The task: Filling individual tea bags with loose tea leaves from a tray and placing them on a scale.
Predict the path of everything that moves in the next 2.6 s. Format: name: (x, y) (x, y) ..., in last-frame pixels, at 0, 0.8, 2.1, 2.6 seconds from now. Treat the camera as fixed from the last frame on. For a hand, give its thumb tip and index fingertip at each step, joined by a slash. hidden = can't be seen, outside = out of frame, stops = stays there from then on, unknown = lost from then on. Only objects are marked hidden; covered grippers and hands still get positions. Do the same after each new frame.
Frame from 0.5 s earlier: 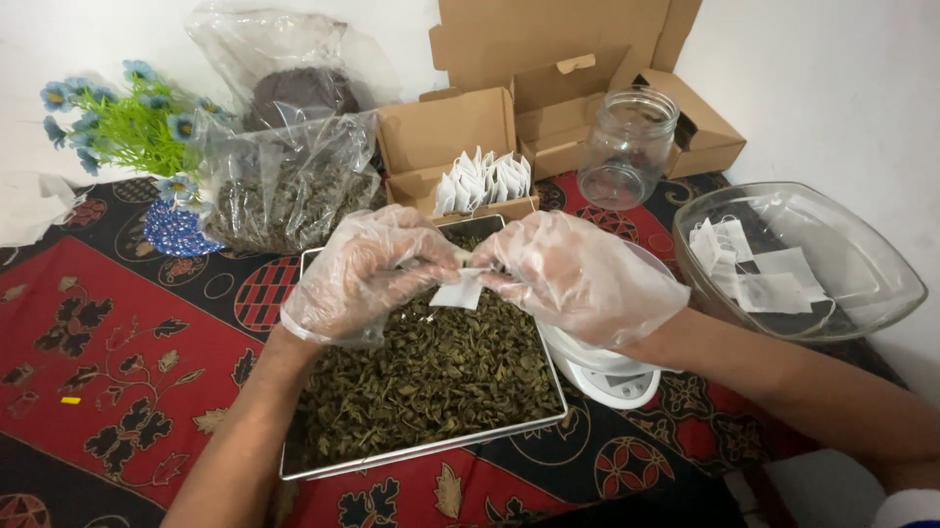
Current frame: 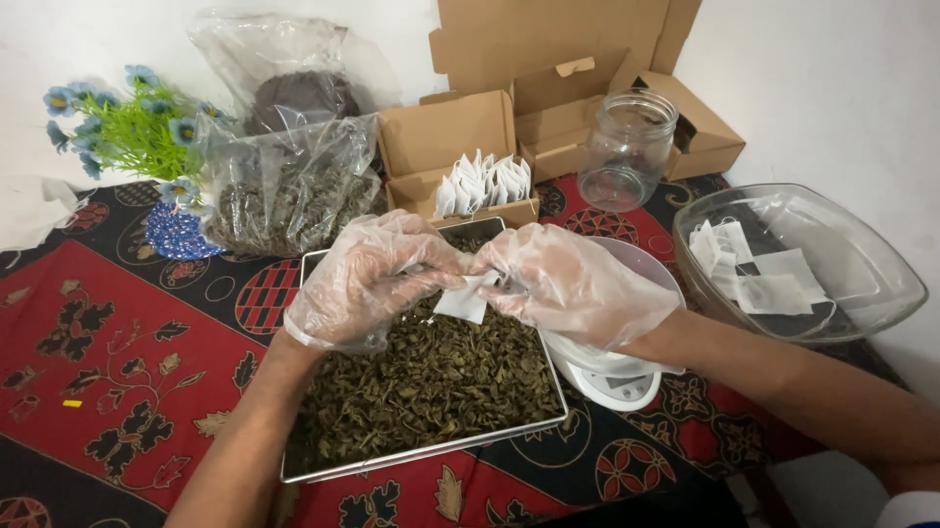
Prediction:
right hand: (503, 302)/(487, 281) (518, 283)/(492, 263) (535, 254)/(491, 254) (545, 261)/(493, 265)

